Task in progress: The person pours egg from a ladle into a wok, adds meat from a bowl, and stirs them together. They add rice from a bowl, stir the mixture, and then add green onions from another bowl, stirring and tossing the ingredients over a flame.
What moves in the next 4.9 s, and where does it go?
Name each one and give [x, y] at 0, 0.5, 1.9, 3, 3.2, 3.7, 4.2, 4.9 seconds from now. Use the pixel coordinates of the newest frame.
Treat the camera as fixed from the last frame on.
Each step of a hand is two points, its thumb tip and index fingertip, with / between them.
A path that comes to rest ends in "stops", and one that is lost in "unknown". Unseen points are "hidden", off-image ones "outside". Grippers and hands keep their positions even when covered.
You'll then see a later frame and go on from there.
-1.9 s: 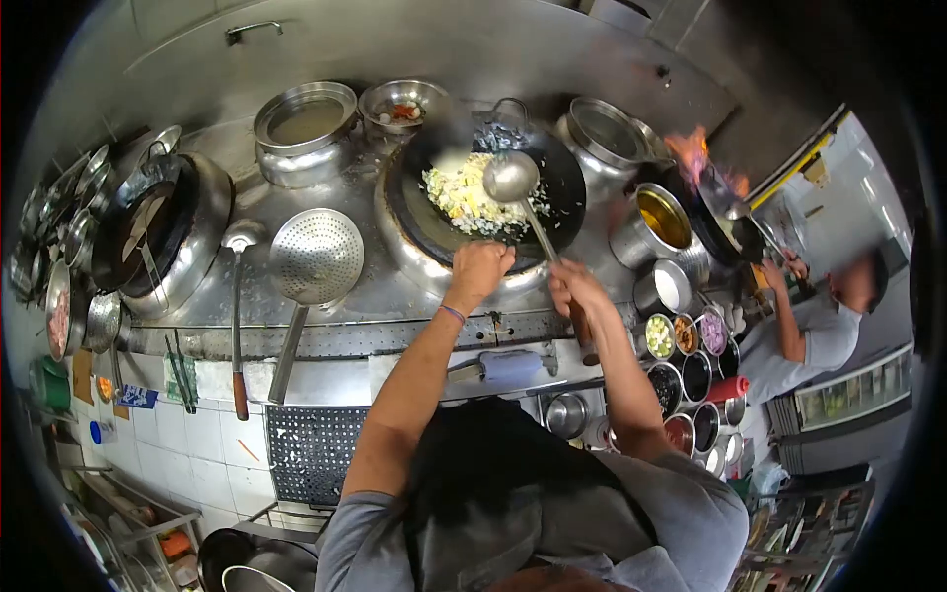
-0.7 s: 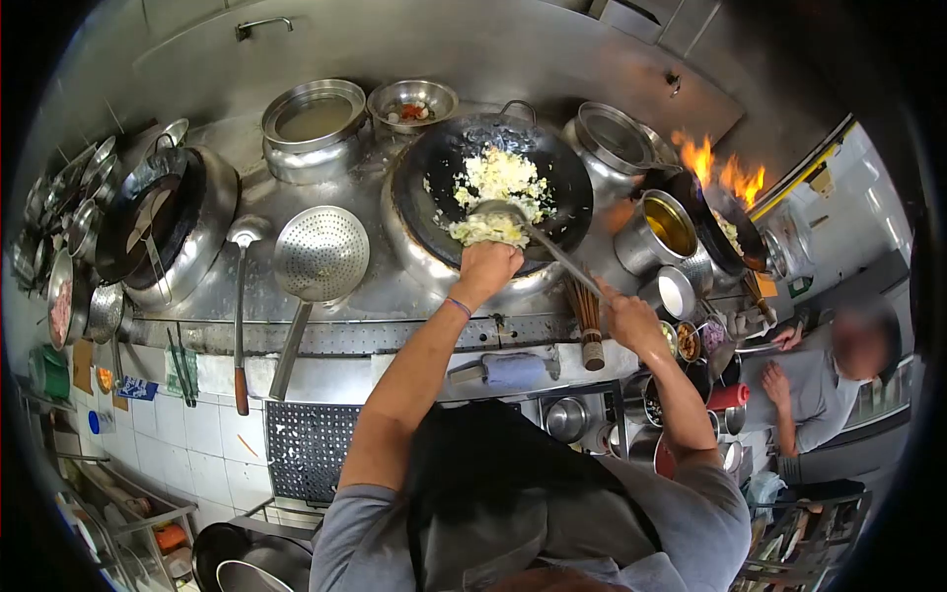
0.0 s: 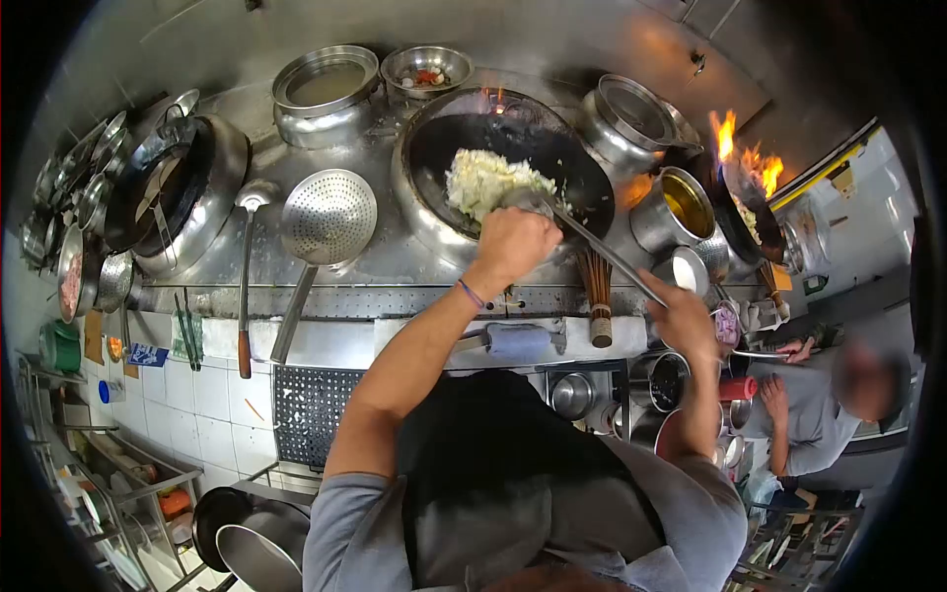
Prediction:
black wok with egg and vegetables: [511, 185] [509, 186] [508, 160] [506, 161] [509, 161] [506, 159] [500, 163] [498, 163]
steel ladle with wooden handle: [592, 241] [605, 257] [541, 180] [537, 178] [556, 162] [549, 202] [564, 229] [584, 228]
left hand: [555, 228]/[541, 239] [549, 235]/[536, 247] [522, 223]/[506, 233] [523, 220]/[505, 230] [524, 222]/[505, 231] [520, 220]/[504, 230] [520, 221]/[509, 232] [549, 228]/[535, 238]
right hand: [654, 307]/[647, 268] [669, 330]/[663, 294] [545, 220]/[540, 213] [545, 221]/[549, 198] [557, 221]/[570, 192] [565, 265]/[572, 232] [616, 293]/[606, 249] [647, 298]/[638, 263]

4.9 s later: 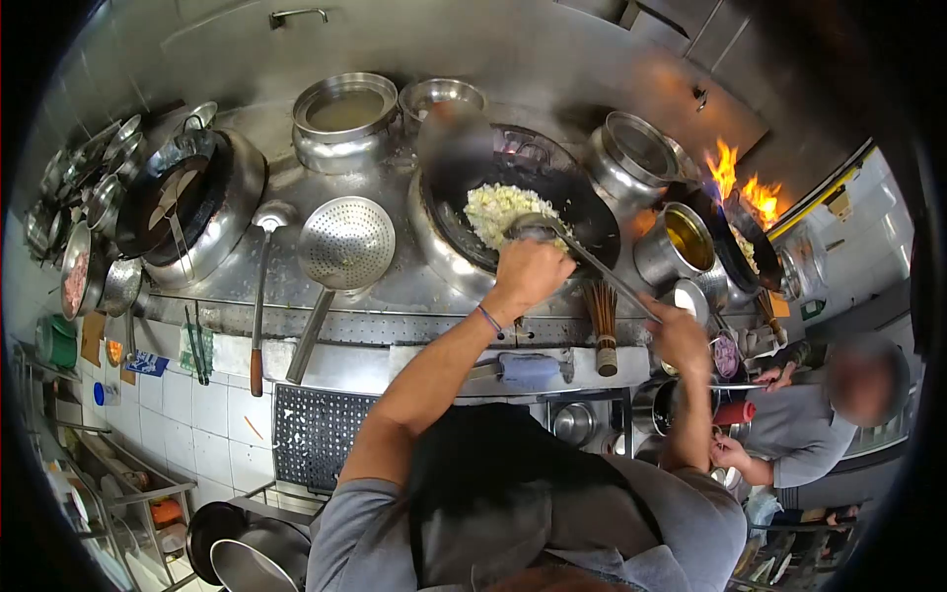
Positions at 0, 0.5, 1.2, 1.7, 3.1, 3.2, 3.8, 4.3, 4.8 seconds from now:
black wok with egg and vegetables: [519, 201] [522, 198] [514, 199] [517, 195] [518, 194] [518, 193] [518, 195] [526, 191] [562, 205]
steel ladle with wooden handle: [596, 263] [649, 219] [571, 192] [549, 177] [532, 157] [528, 159] [526, 153] [601, 215] [552, 277]
left hand: [566, 263]/[551, 272] [546, 257]/[532, 267] [545, 258]/[531, 269] [548, 257]/[532, 268] [546, 260]/[530, 270] [547, 258]/[531, 269] stops
right hand: [653, 327]/[645, 296] [654, 310]/[656, 275] [610, 152]/[601, 180] [554, 139]/[548, 158] [516, 122]/[523, 137] [521, 124]/[525, 140] [510, 120]/[520, 144] [597, 208]/[598, 218] [547, 320]/[582, 286]

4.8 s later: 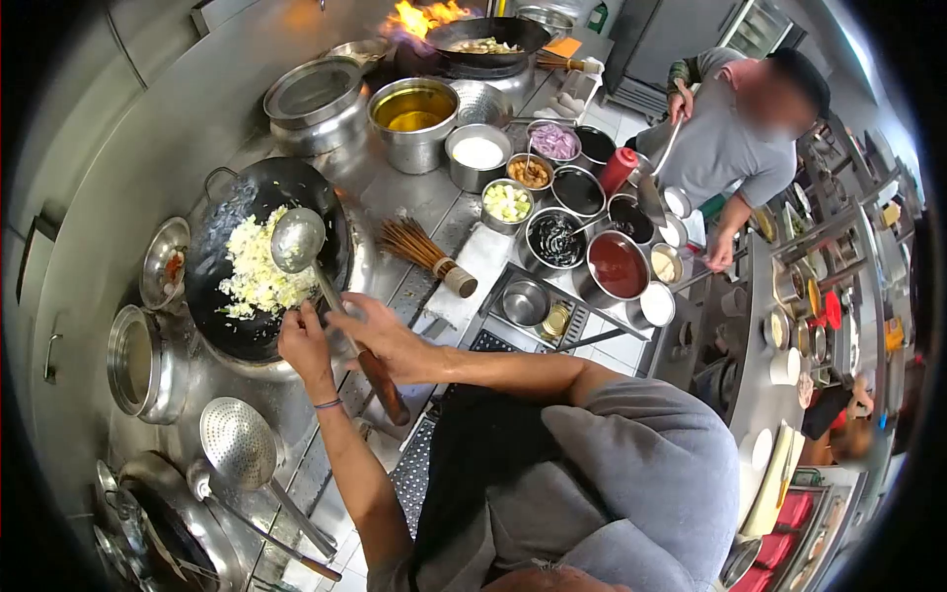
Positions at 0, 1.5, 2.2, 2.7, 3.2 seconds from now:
red squeeze bottle: [617, 170] [509, 59] [386, 185] [612, 132] [621, 157]
right hand: [351, 365]/[333, 316] [499, 77]/[502, 33] [374, 198]/[363, 141] [594, 139]/[631, 120] [601, 157]/[649, 141]

